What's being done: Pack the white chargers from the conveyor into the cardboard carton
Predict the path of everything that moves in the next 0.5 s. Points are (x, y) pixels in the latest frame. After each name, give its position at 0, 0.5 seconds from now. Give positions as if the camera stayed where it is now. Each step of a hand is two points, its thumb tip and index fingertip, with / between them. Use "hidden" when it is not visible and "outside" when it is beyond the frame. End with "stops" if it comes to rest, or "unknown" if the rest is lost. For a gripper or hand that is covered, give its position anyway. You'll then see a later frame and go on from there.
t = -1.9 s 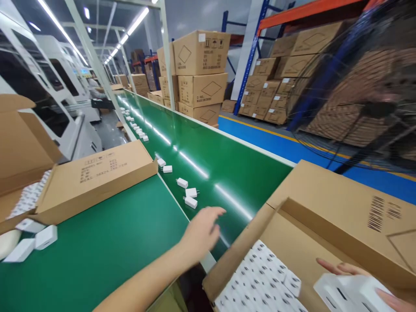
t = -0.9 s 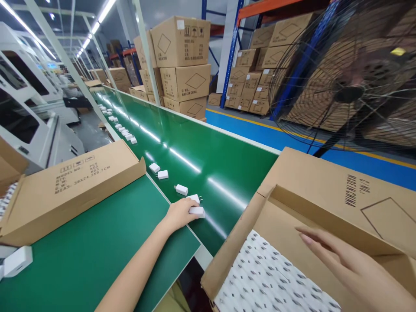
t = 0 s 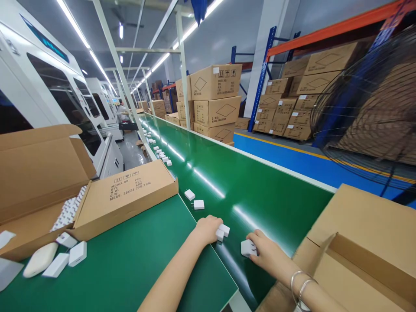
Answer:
white charger: (220, 234) (243, 252)
left hand: (214, 236)/(222, 225) (238, 243)/(231, 230)

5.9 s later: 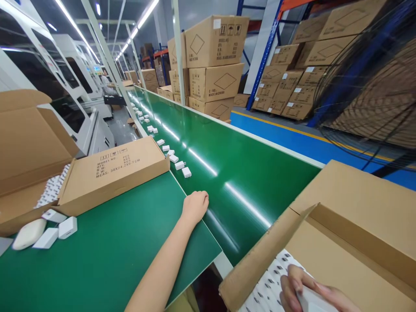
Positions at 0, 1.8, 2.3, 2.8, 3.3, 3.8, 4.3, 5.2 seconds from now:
white charger: (187, 172) (187, 172) (187, 172) (217, 198) (216, 201) (219, 208) (224, 204) (224, 216)
white charger: (179, 165) (179, 165) (179, 165) (179, 165) (190, 180) hidden hidden hidden
white charger: hidden (183, 171) (183, 171) (183, 171) (183, 171) (194, 171) (217, 203) (223, 214)
left hand: (206, 196)/(208, 198) (200, 190)/(205, 190) (183, 184)/(189, 183) (202, 186)/(204, 183) (204, 186)/(205, 184) (192, 177)/(191, 175) (210, 204)/(211, 195) (206, 206)/(212, 208)

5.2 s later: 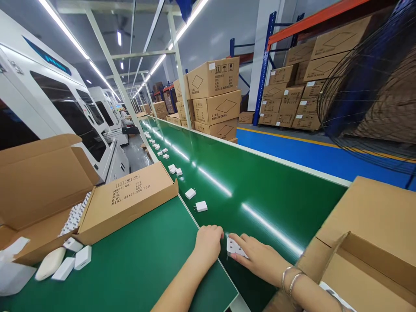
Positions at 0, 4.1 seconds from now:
left hand: (216, 234)/(223, 237) (235, 248)/(234, 236)
right hand: (234, 251)/(228, 238) outside/(388, 308)

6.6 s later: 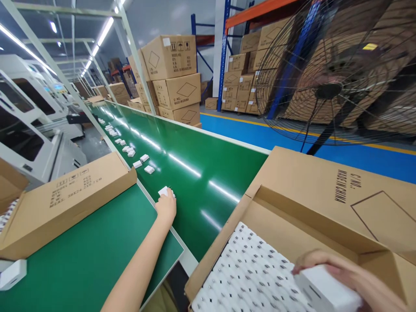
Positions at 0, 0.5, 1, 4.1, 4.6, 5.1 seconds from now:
white charger: (164, 192) (189, 220) (191, 226) hidden hidden hidden
bunch of white chargers: hidden hidden hidden hidden (152, 188) (140, 192)
white charger: hidden hidden hidden (162, 178) (164, 179) (164, 189)
left hand: (172, 197)/(168, 188) (183, 221)/(187, 213) (175, 197)/(174, 194) (173, 201)/(180, 196) (155, 193)/(156, 184) (143, 196)/(143, 188)

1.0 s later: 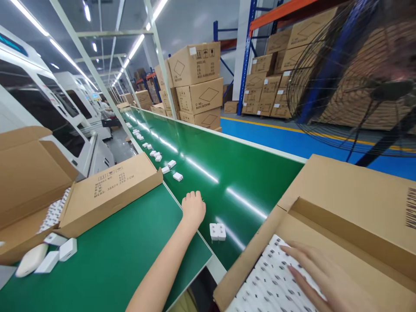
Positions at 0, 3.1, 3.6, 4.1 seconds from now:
bunch of white chargers: hidden hidden (180, 189) (168, 192)
white charger: hidden (187, 180) (189, 181) (189, 191)
left hand: (201, 200)/(200, 197) (198, 204)/(205, 200) (184, 194)/(184, 186) (172, 196)/(171, 188)

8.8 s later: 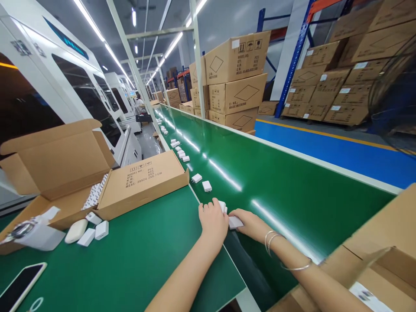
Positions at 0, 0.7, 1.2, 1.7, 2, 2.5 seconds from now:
white charger: (235, 223) (254, 231) (271, 239) (262, 245) (260, 247) (269, 264)
white charger: (222, 206) (243, 220) (267, 243) (256, 234) (255, 231) hidden
white charger: (207, 185) (207, 185) (207, 185) (207, 185) (235, 209) (253, 214)
left hand: (224, 213)/(218, 204) (234, 224)/(233, 206) (236, 230)/(243, 226) (236, 220)/(234, 208) (236, 215)/(234, 215) (233, 213)/(238, 200)
right hand: (232, 223)/(230, 217) (247, 226)/(244, 218) (251, 229)/(250, 219) (244, 247)/(241, 219) (249, 249)/(243, 230) (261, 264)/(255, 251)

